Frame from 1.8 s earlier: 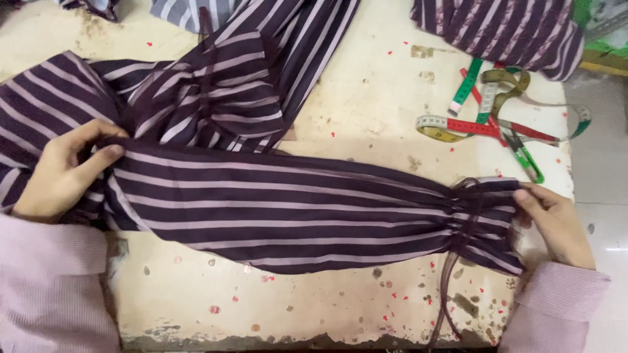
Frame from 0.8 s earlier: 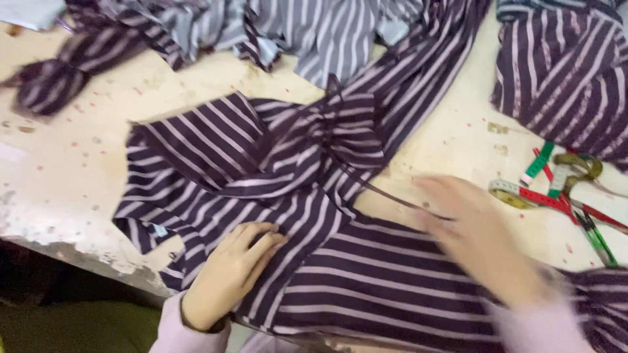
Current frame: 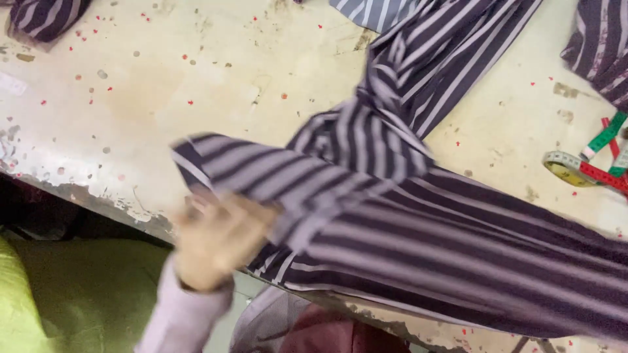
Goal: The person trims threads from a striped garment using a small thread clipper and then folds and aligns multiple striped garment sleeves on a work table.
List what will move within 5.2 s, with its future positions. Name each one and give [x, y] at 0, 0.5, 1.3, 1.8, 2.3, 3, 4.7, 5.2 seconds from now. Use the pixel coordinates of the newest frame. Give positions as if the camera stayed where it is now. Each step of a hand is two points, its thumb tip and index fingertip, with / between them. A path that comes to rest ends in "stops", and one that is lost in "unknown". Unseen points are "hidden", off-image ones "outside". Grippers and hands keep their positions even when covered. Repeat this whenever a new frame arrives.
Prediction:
dark purple striped dress: [378, 181] [402, 195] [428, 188] [610, 138] outside [573, 223] [402, 146] [311, 186]
left hand: [269, 208]/[269, 210] [277, 260]/[270, 234] [277, 295]/[296, 278] [584, 264]/[587, 230] [623, 292]/[602, 259] [558, 297]/[556, 286] unknown

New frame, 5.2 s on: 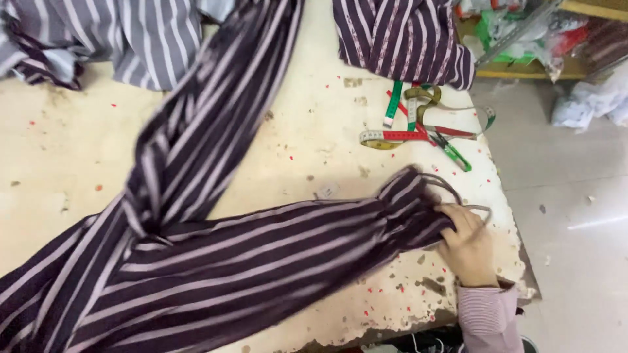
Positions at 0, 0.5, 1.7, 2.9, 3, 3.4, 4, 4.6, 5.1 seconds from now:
dark purple striped dress: [162, 235] [139, 239] [147, 184] [194, 185] [190, 174] [192, 178] [193, 150] [219, 130] [213, 149]
right hand: [446, 228]/[443, 221] [475, 195]/[460, 188] [406, 220]/[404, 206] [546, 255]/[551, 262] [537, 249]/[543, 254] [439, 184]/[446, 169] [426, 235]/[424, 239] [456, 251]/[450, 241] [386, 238]/[403, 223]

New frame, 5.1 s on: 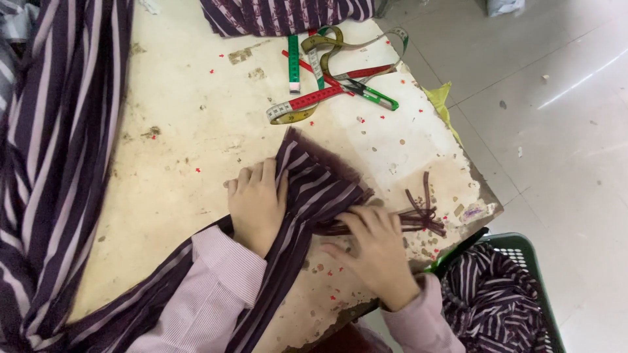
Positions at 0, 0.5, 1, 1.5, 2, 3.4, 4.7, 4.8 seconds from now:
dark purple striped dress: [54, 245] [55, 248] [50, 250] [67, 251] [47, 286] [94, 294] [11, 319] [20, 316]
left hand: [286, 172]/[273, 172] [284, 174]/[273, 172] [308, 241]/[311, 231] [288, 241]/[290, 235] [286, 238]/[297, 228] [194, 313]/[195, 303] [144, 312]/[146, 309] [146, 310]/[148, 305]
right hand: [329, 244]/[343, 219] [365, 266]/[354, 251] [392, 241]/[390, 245] [409, 201]/[428, 191] [355, 247]/[354, 243] [377, 243]/[369, 230] [335, 245]/[322, 222] [318, 259]/[305, 226]

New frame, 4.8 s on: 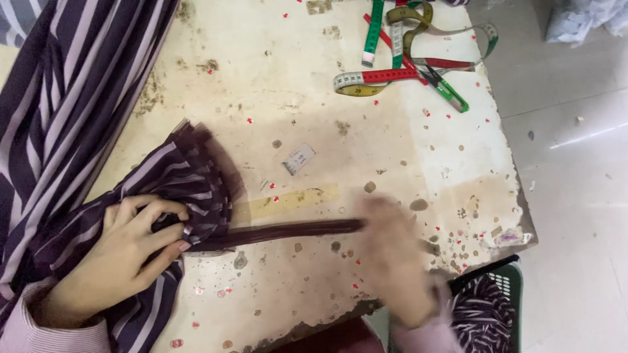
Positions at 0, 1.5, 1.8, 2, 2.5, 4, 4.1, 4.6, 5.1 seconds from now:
dark purple striped dress: [59, 221] [7, 261] outside [8, 281] outside outside outside outside outside
left hand: [183, 248]/[183, 243] [298, 156]/[292, 158] [199, 279]/[169, 249] [189, 277]/[170, 247] [124, 223]/[124, 203] [163, 237]/[121, 217] [157, 233]/[123, 220] [146, 256]/[130, 228] [159, 244]/[162, 233]
right hand: [360, 240]/[355, 204] [341, 191]/[344, 186] [262, 231]/[268, 189] [261, 231]/[285, 204] [226, 180]/[236, 169] [272, 186]/[261, 175] [272, 186]/[263, 174] [281, 218]/[273, 211] [272, 202]/[246, 187]

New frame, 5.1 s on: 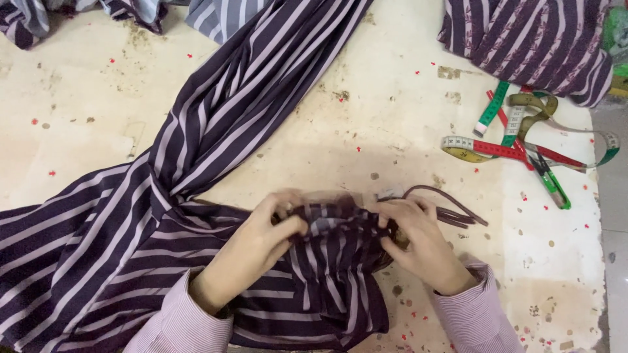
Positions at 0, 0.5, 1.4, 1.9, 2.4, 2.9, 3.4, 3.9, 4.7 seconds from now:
dark purple striped dress: [182, 211] [183, 206] [181, 206] [184, 204] [186, 202] [182, 203] [189, 203] [194, 193] [195, 189]
left hand: [289, 239]/[301, 232] [279, 240]/[295, 245] [349, 246]/[360, 206] [349, 234]/[338, 203] [349, 236]/[342, 209] [345, 230]/[330, 222] [323, 197]/[319, 179] [333, 267]/[315, 268] [313, 247]/[291, 259]
right hand: [382, 237]/[369, 217] [397, 258]/[400, 248] [356, 247]/[358, 224] [372, 247]/[366, 234] [381, 243]/[376, 232] [399, 252]/[387, 241] [389, 223]/[390, 196] [379, 263]/[393, 258] [422, 259]/[427, 259]

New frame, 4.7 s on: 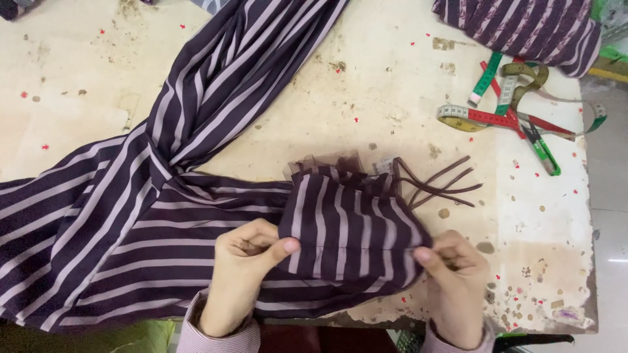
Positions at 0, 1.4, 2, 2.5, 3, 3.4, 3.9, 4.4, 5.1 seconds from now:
dark purple striped dress: [177, 186] [178, 190] [185, 185] [185, 185] [198, 181] [197, 189] [191, 184] [272, 177] [367, 131]
left hand: [301, 244]/[279, 256] [339, 241]/[323, 242] [322, 243]/[301, 256] [343, 259]/[336, 245] [290, 309]/[312, 296] [304, 289]/[313, 288] [197, 178]/[169, 186] [227, 191]/[215, 225] [181, 219]/[201, 207]
right hand: [412, 253]/[417, 252] [386, 240]/[389, 247] [425, 244]/[439, 244] [382, 244]/[397, 228] [475, 326]/[471, 280] [432, 300]/[441, 309] [284, 192]/[273, 180] [307, 181]/[311, 169] [527, 251]/[520, 246]

